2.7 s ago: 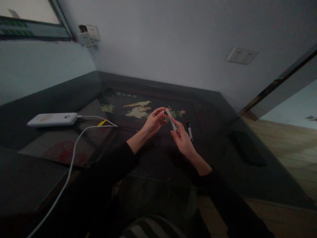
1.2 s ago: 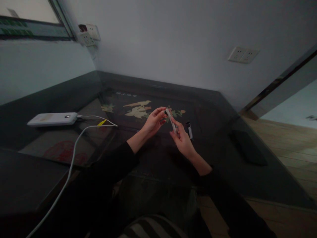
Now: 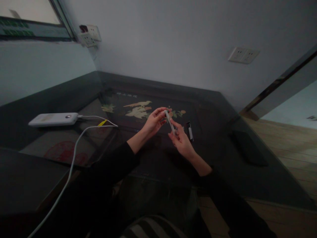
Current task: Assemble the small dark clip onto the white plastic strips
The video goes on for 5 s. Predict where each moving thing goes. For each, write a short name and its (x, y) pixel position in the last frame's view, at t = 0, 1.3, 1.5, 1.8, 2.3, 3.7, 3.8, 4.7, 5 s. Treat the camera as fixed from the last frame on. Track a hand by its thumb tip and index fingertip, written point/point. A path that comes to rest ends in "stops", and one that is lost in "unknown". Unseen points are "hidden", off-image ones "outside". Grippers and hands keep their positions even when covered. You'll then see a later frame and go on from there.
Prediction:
white plastic strip (brush-like): (170, 122) (170, 121) (172, 120) (174, 119) (186, 116) (183, 121) (187, 120) (191, 118) (188, 118)
small dark clip: (165, 115) (165, 114) (166, 113) (167, 113) (169, 114) (178, 125) stops
left hand: (166, 112)/(165, 110) (166, 113)/(165, 110) (166, 112)/(165, 110) (166, 112)/(165, 110) (166, 110)/(168, 110) (178, 128)/(177, 123) (177, 125)/(177, 123) (175, 123)/(173, 123) (174, 124)/(175, 124)
right hand: (169, 134)/(168, 120) (170, 134)/(169, 120) (171, 132)/(170, 119) (173, 131)/(172, 117) (179, 125)/(179, 117) (177, 127)/(175, 127) (179, 126)/(178, 125) (178, 125)/(179, 124) (176, 127)/(177, 126)

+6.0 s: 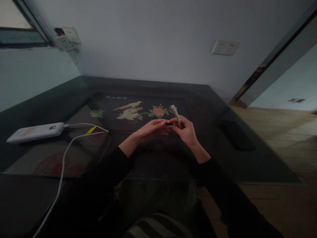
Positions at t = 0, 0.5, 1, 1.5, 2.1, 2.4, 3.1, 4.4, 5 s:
white plastic strip (brush-like): (177, 116) (177, 117) (169, 112) (167, 114) stops
small dark clip: (169, 124) (169, 124) (159, 111) stops
left hand: (166, 123)/(171, 123) (167, 125)/(171, 124) (159, 115)/(159, 109) (158, 112)/(159, 109) (158, 112)/(159, 110) (158, 112)/(159, 111) (157, 111)/(159, 110) (157, 111)/(158, 109) (157, 110)/(158, 113)
right hand: (168, 125)/(168, 123) (168, 125)/(168, 122) (170, 122)/(168, 113) (170, 123)/(166, 115) (170, 123)/(167, 115) (170, 123)/(166, 115) (166, 126)/(164, 117) (164, 127)/(162, 118) (167, 125)/(165, 117)

